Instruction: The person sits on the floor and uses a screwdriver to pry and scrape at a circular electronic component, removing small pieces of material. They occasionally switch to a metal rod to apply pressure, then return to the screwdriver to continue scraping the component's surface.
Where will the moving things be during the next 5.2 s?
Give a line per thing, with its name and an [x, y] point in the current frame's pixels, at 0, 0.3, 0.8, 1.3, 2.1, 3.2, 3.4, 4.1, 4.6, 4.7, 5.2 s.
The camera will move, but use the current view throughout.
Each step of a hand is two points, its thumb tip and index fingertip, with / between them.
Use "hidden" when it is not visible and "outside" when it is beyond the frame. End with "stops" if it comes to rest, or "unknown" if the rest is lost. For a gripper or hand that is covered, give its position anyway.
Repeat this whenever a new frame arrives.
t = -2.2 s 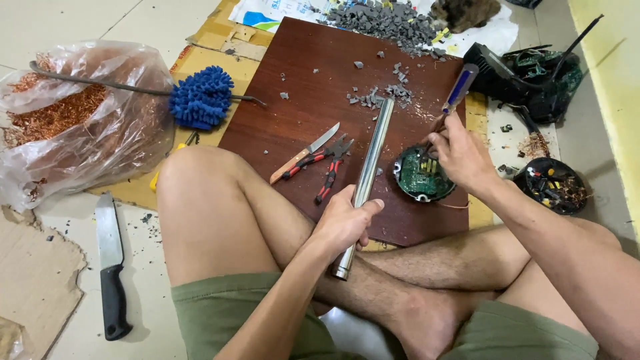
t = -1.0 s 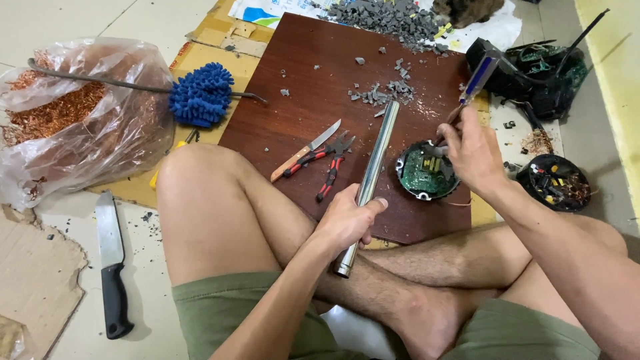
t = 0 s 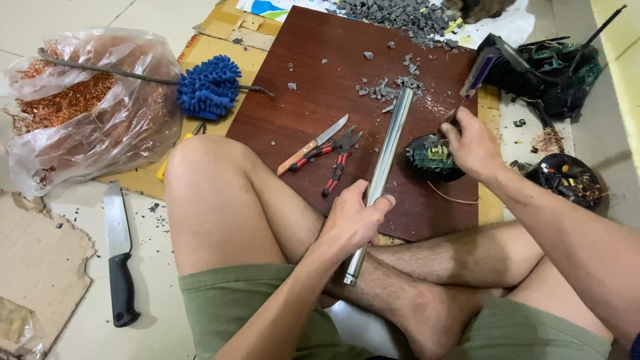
shiny metal rod: [380, 184] [387, 188] [394, 189] [397, 190] [399, 193] [446, 156] [449, 159] [490, 150] [503, 136] [489, 165] [492, 162]
blue-handled screwdriver: [464, 98] [468, 98] [481, 100] [469, 107] [465, 113] [460, 126] [463, 129] [471, 129] [476, 129] [477, 129] [481, 131]
round component with green circuit board: [434, 158] [435, 160] [439, 164] [440, 165] [459, 180] stops
left hand: [394, 206]/[380, 215] [394, 211]/[383, 216] [396, 214]/[387, 217] [393, 214]/[383, 216] [393, 212]/[383, 214] [418, 186]/[396, 202] [422, 191]/[399, 203] [450, 197]/[420, 208] [453, 183]/[420, 195] [453, 192]/[420, 204] [456, 194]/[423, 204]
right hand: [440, 129]/[446, 129] [447, 130]/[448, 138] [453, 137]/[455, 141] [449, 143]/[450, 149] [445, 149]/[447, 149] [445, 162]/[449, 156] [450, 165]/[450, 148] [461, 164]/[458, 149] [458, 162]/[465, 158] [464, 167]/[464, 151] [464, 167]/[467, 160]

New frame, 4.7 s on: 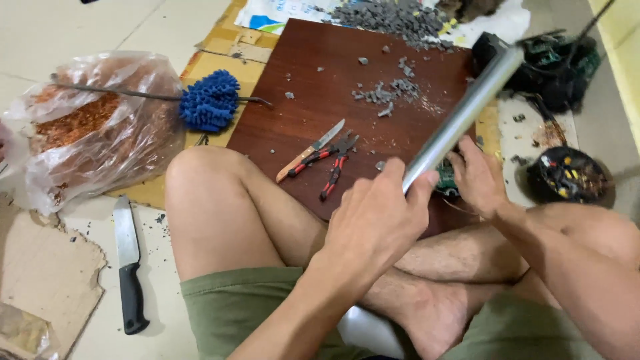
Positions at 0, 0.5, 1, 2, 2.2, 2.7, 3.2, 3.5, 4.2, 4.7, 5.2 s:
shiny metal rod: [440, 145] [441, 144] [440, 117] [374, 154] stops
blue-handled screwdriver: [463, 122] [467, 124] [471, 125] [459, 128] [459, 128] [411, 148] [390, 194] [392, 194] [390, 218] [378, 212] [381, 214]
round component with green circuit board: [446, 177] [446, 177] [446, 177] [446, 177] [458, 168] [448, 189] [443, 174] [442, 171] [447, 181] stops
left hand: [426, 178]/[401, 193] [429, 180]/[404, 193] [437, 157]/[407, 169] [351, 174]/[347, 162] [395, 159]/[397, 121] [416, 157]/[409, 134] [387, 191]/[362, 195] [392, 190]/[377, 198] [370, 224]/[376, 213] [372, 218]/[353, 220] [378, 218]/[356, 220]
right hand: [455, 160]/[453, 144] [455, 159]/[457, 153] [456, 159]/[457, 149] [496, 175]/[520, 167] [467, 183]/[472, 175] [467, 175]/[461, 164] [430, 144]/[436, 147] [429, 146]/[436, 147] [457, 150]/[461, 161] [438, 192]/[450, 180] [460, 188]/[456, 181]

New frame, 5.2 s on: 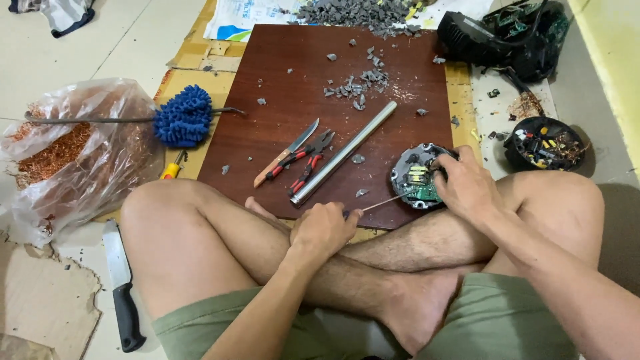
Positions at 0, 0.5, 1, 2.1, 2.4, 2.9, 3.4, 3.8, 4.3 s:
blue-handled screwdriver: [364, 209] [363, 210] [361, 210] [355, 207] [355, 200] [366, 200] [373, 204] [367, 215] [320, 195]
left hand: [358, 215]/[338, 218] [358, 214]/[340, 215] [354, 215]/[339, 217] [352, 216]/[343, 208] [346, 211]/[349, 201] [355, 218]/[357, 211] [362, 211]/[370, 211] [358, 223]/[364, 220] [319, 198]/[326, 198]
right hand: [440, 175]/[435, 168] [433, 174]/[437, 168] [428, 173]/[441, 166] [411, 169]/[430, 154] [415, 165]/[430, 146] [415, 163]/[427, 141] [424, 166]/[429, 151] [420, 167]/[427, 147] [413, 165]/[424, 148]

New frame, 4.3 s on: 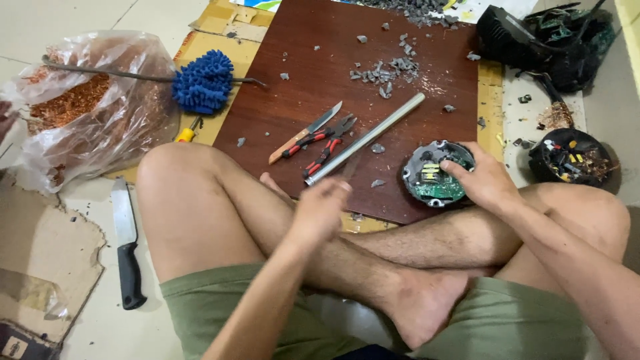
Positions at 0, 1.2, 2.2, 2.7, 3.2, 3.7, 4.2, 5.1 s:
blue-handled screwdriver: [341, 183] [215, 80] [293, 134] [292, 107] [255, 118] [295, 135] [365, 199] [394, 192]
blue microfiber duster mitt: [203, 83] [201, 76] [316, 124] [317, 114] [277, 112] [211, 99] stops
left hand: [343, 187]/[348, 187] [233, 90]/[223, 92] [305, 144]/[286, 135] [296, 111]/[297, 116] [270, 121]/[267, 124] [298, 147]/[296, 143] [360, 213]/[369, 197] [374, 203]/[371, 207]
right hand: [440, 163]/[452, 147] [435, 159]/[451, 145] [441, 164]/[458, 149] [440, 163]/[457, 148] [442, 167]/[458, 152] [441, 170]/[459, 153] [443, 166]/[456, 153] [433, 170]/[442, 154]

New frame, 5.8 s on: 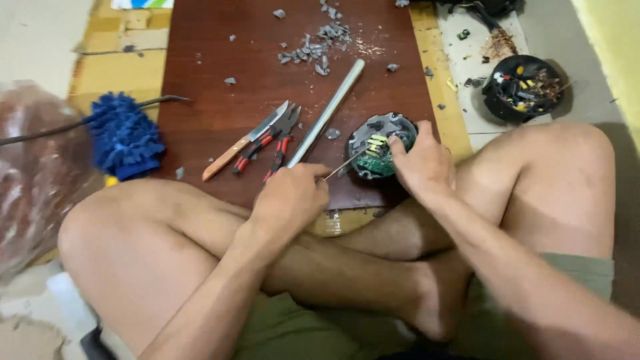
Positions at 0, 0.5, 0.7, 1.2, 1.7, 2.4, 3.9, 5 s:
blue-handled screwdriver: [327, 178] [331, 172] [330, 176] [336, 185] [334, 185] [321, 178] [317, 201] [320, 209]
round component with green circuit board: [383, 146] [396, 150] [394, 150] [397, 159] [389, 155] [375, 151] [361, 147] [367, 162]
left hand: [316, 181]/[332, 183] [323, 177]/[336, 173] [323, 181]/[334, 176] [329, 192]/[334, 186] [331, 192]/[335, 187] [316, 187]/[320, 192] [312, 211]/[323, 193] [314, 219]/[331, 201]
right hand: [392, 139]/[411, 131] [406, 153]/[430, 145] [398, 153]/[425, 139] [400, 160]/[425, 143] [384, 159]/[408, 160] [381, 167]/[398, 156] [372, 159]/[370, 140] [375, 164]/[368, 144]

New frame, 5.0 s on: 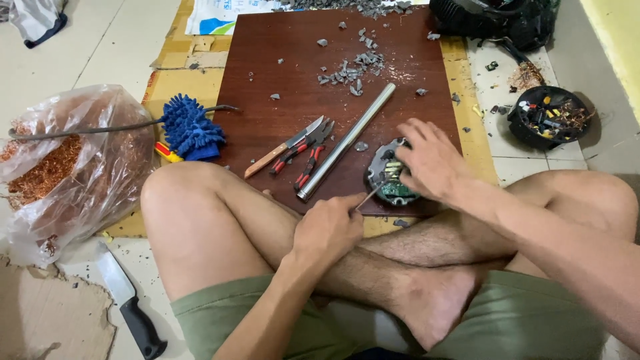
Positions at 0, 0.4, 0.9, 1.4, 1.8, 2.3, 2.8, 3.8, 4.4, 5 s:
blue-handled screwdriver: [358, 206] [356, 210] [360, 210] [358, 203] [367, 208] [355, 207] [376, 208] [389, 210] [378, 211] [367, 213]
round component with green circuit board: [398, 172] [404, 170] [414, 172] [409, 169] [407, 170] [402, 178] [401, 190] [416, 185] [413, 173] [402, 173]
left hand: [353, 214]/[367, 201] [351, 216]/[365, 207] [356, 218]/[367, 205] [355, 211]/[360, 199] [357, 220]/[365, 211] [354, 212]/[361, 198] [371, 210]/[371, 200] [393, 222]/[397, 204] [424, 228]/[416, 202] [352, 223]/[367, 219]
right hand: [406, 174]/[400, 156] [418, 166]/[418, 155] [427, 170]/[432, 168] [420, 173]/[435, 151] [410, 166]/[425, 149] [425, 154]/[425, 156] [416, 155]/[414, 164] [415, 149]/[424, 158] [437, 139]/[442, 156] [405, 144]/[423, 150]

